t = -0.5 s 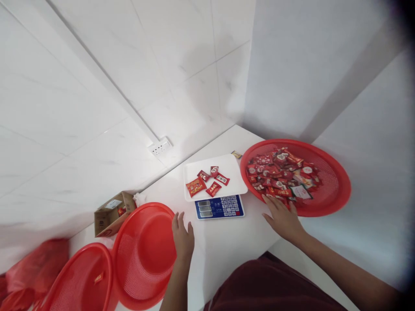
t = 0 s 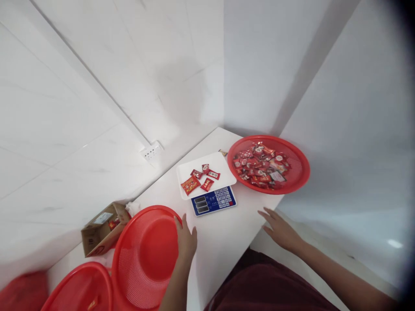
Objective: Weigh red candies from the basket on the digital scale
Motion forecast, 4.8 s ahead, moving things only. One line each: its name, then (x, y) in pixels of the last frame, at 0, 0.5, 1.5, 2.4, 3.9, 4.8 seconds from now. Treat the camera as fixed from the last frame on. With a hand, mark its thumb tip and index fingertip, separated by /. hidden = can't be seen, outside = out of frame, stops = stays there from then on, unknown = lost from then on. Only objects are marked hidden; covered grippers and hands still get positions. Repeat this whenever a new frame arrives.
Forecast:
red plastic mesh basket: (150, 257) (169, 210) stops
red candy with yellow lettering: (207, 184) (207, 184) (210, 182) (154, 230) stops
small dark red candy: (196, 174) (196, 174) (196, 174) (196, 173) (178, 183) hidden
small red and white candy: (206, 168) (206, 168) (206, 168) (206, 168) (185, 190) hidden
long red candy with white label: (213, 175) (213, 175) (213, 175) (213, 175) (213, 175) (202, 172)
left hand: (194, 227)/(185, 215) (199, 204)/(193, 193) (212, 187)/(207, 177) (204, 183)/(203, 169) (180, 187)/(179, 189) (201, 179)/(204, 176)
right hand: (265, 225)/(258, 212) (291, 268)/(278, 256) (274, 245)/(261, 236) (267, 231)/(255, 220) (273, 237)/(260, 225) (272, 219)/(261, 209)

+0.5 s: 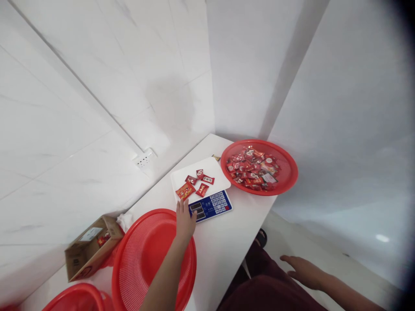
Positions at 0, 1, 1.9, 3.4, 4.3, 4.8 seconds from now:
red candy with yellow lettering: (202, 189) (205, 188) (149, 244) stops
small dark red candy: (191, 180) (191, 180) (191, 179) (173, 190) hidden hidden
small red and white candy: (200, 174) (200, 174) (200, 174) (180, 198) hidden hidden
long red candy with white label: (208, 180) (208, 180) (208, 180) (208, 180) (196, 178) hidden
left hand: (194, 211)/(188, 200) (208, 193)/(202, 183) (199, 189)/(198, 175) (175, 195)/(174, 196) (195, 185)/(199, 182) unknown
right hand: (291, 273)/(277, 261) (272, 249)/(259, 241) (264, 235)/(252, 224) (270, 241)/(257, 229) (268, 222)/(256, 213) (247, 187)/(243, 175)

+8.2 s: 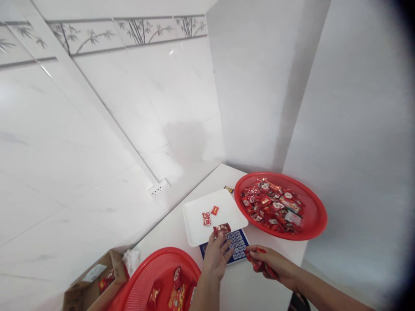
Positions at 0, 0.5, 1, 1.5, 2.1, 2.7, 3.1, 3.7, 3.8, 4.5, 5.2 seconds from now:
dark red candy packet: (222, 229) (222, 218) stops
red and black candy packet: hidden (250, 286) (248, 281) (209, 224) stops
small red candy: hidden hidden hidden hidden (251, 278) (244, 266) (217, 226) stops
bright red candy: hidden hidden hidden hidden hidden (274, 279) (269, 282) (256, 296) (256, 299) (213, 221) (214, 220)
left hand: (222, 234)/(219, 233) (246, 268)/(249, 265) (243, 276)/(240, 277) (218, 237)/(216, 237) (251, 279)/(254, 285) (243, 263)/(240, 264) (259, 273)/(257, 267) (256, 296)/(252, 296) (256, 295)/(253, 295) (214, 225)/(212, 225) (244, 309)/(243, 308)
right hand: (248, 253)/(246, 251) (247, 278)/(236, 254) (250, 280)/(253, 281) (252, 260)/(254, 266) (250, 275)/(247, 276) (261, 283)/(260, 275) (260, 287)/(257, 270) (254, 296)/outside (255, 300)/outside (262, 298)/(262, 303) (263, 303)/(262, 307)

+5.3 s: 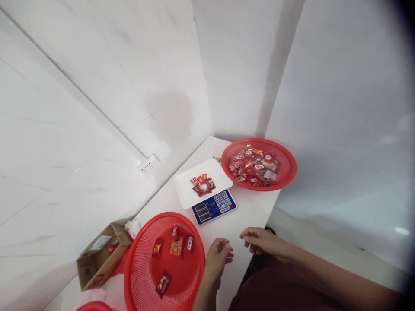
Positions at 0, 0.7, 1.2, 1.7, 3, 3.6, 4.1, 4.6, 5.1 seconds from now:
red plastic mesh basket: hidden hidden hidden hidden hidden (147, 279) (162, 244) stops
left hand: (230, 243)/(229, 243) (233, 229)/(231, 230) (233, 209)/(230, 212) (237, 211)/(234, 212) (147, 254)/(130, 255) (178, 249)/(167, 246) (204, 210)/(192, 199) (210, 184)/(205, 174) (197, 176)/(197, 178)
right hand: (242, 237)/(241, 240) (259, 181)/(254, 180) (254, 184)/(247, 176) (247, 166)/(246, 168) (266, 195)/(259, 183) stops

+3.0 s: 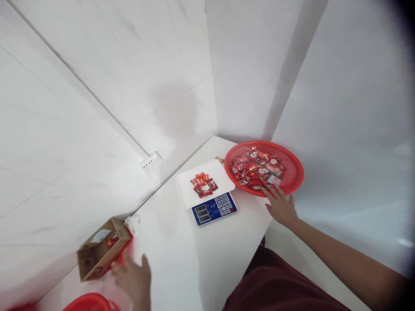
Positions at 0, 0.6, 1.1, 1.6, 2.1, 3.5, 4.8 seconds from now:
red plastic mesh basket: hidden (143, 277) (170, 211) stops
dark red candy packet: (212, 185) (212, 185) (212, 185) (212, 185) (212, 185) (214, 176) hidden
left hand: (144, 253)/(128, 252) (175, 249)/(165, 245) (204, 212)/(192, 200) (211, 185)/(206, 175) (198, 176)/(198, 179) (218, 176)/(213, 172) unknown
right hand: (268, 201)/(262, 188) (268, 200)/(262, 188) (269, 201)/(262, 185) (272, 200)/(261, 187) (271, 200)/(261, 188) (272, 199)/(261, 189) (285, 178)/(292, 176)

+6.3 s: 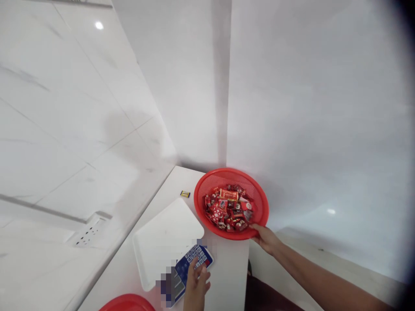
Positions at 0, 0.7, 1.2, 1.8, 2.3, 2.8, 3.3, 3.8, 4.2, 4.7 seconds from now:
square red candy packet: hidden hidden hidden hidden hidden hidden (176, 281) (169, 254) stops
red packet with white picture: hidden hidden hidden hidden hidden (196, 249) (170, 296) (170, 309) (183, 303) (187, 306)
maroon candy packet: hidden hidden hidden hidden hidden (215, 265) (205, 295) (200, 262) outside outside
right hand: (248, 226)/(249, 223) (186, 194)/(182, 190) unknown

